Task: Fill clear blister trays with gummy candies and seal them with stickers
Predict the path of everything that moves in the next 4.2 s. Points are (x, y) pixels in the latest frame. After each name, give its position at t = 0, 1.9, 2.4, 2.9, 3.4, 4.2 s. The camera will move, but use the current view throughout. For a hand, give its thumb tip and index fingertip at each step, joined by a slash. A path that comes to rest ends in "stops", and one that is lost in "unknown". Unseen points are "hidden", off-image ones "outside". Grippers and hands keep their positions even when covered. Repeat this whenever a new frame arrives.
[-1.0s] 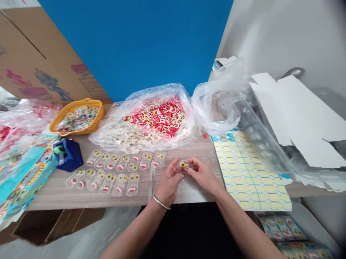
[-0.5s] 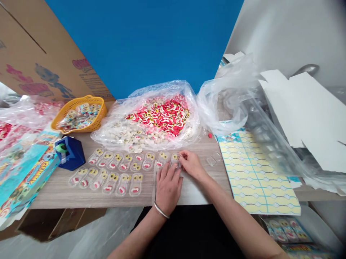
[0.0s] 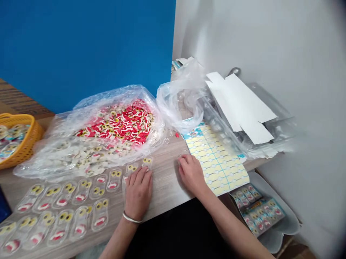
left hand: (151, 178)/(154, 172) (130, 142)/(136, 139) (132, 139)/(132, 141) (131, 141)/(132, 139) (132, 142)/(131, 142) (145, 141)/(141, 139)
right hand: (180, 165)/(177, 162) (134, 142)/(133, 146) (142, 128)/(142, 130) (138, 140)/(137, 143) (147, 126)/(148, 127) (147, 142)/(150, 147)

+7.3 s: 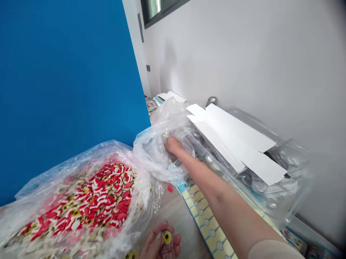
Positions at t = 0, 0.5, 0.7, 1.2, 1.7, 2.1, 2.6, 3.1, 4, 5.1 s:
clear blister tray: (168, 244) (170, 248) (164, 254) (164, 257) outside outside (163, 252) (157, 243) (157, 251) (157, 251)
left hand: (165, 230)/(165, 219) (168, 232)/(165, 219) (161, 235)/(160, 225) (154, 240)/(157, 229) outside/(164, 251) outside outside outside outside (193, 257)/(186, 234)

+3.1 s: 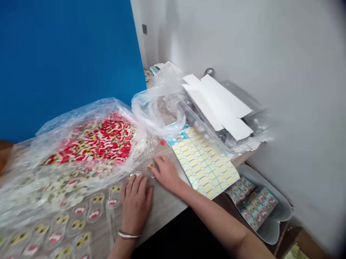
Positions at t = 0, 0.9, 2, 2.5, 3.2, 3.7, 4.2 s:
clear blister tray: hidden hidden hidden (119, 166) (109, 166) (105, 168) (116, 166)
left hand: (152, 189)/(150, 178) (129, 188)/(127, 178) (174, 171)/(172, 163) (118, 157)/(121, 159) (105, 158)/(111, 158) (102, 159)/(108, 158) (111, 156)/(119, 155)
right hand: (153, 168)/(155, 163) (143, 196)/(142, 186) (188, 157)/(187, 158) (136, 144)/(132, 146) (134, 134)/(131, 135) (126, 137)/(126, 137) (120, 157)/(117, 160)

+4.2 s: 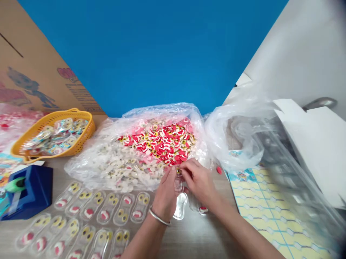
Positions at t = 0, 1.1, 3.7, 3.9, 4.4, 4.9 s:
clear blister tray: (178, 180) (185, 180) hidden (219, 214) (238, 254) outside
left hand: (177, 167)/(182, 167) (183, 171)/(183, 169) unknown
right hand: (184, 171)/(179, 172) (190, 183)/(184, 179) (229, 126)/(229, 124) (247, 130)/(239, 129) outside/(231, 248) (224, 250)/(218, 232)

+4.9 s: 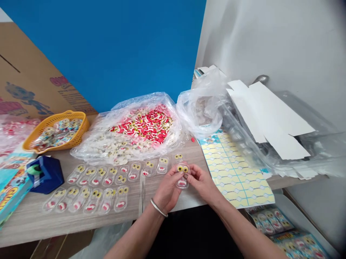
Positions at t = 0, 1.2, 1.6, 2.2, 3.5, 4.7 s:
clear blister tray: (182, 176) (182, 154) (182, 152) (167, 147) stops
clear blister tray: hidden hidden hidden hidden (186, 153) (153, 142)
left hand: (184, 171)/(186, 165) (180, 168)/(183, 163) (181, 165)/(185, 159) (189, 165)/(193, 157) (187, 144)/(191, 144) (153, 135)/(154, 136)
right hand: (185, 174)/(184, 169) (188, 166)/(185, 169) (186, 164)/(184, 165) (209, 123)/(205, 122) (194, 153)/(191, 155) (165, 124)/(165, 126)

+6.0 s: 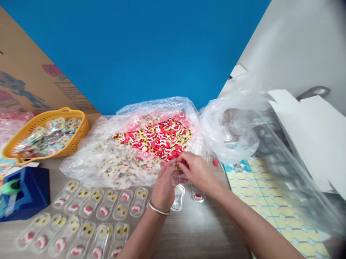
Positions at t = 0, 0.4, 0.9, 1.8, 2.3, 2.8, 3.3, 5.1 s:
clear blister tray: (177, 173) (176, 170) (172, 171) (221, 202) (218, 195) (237, 208) (225, 235) hidden
right hand: (182, 164)/(180, 167) (180, 164)/(177, 166) (182, 146)/(180, 148) (247, 196)/(240, 192) (245, 138)/(238, 135) (244, 225)/(230, 209) (234, 243)/(229, 231) (227, 185)/(221, 184)

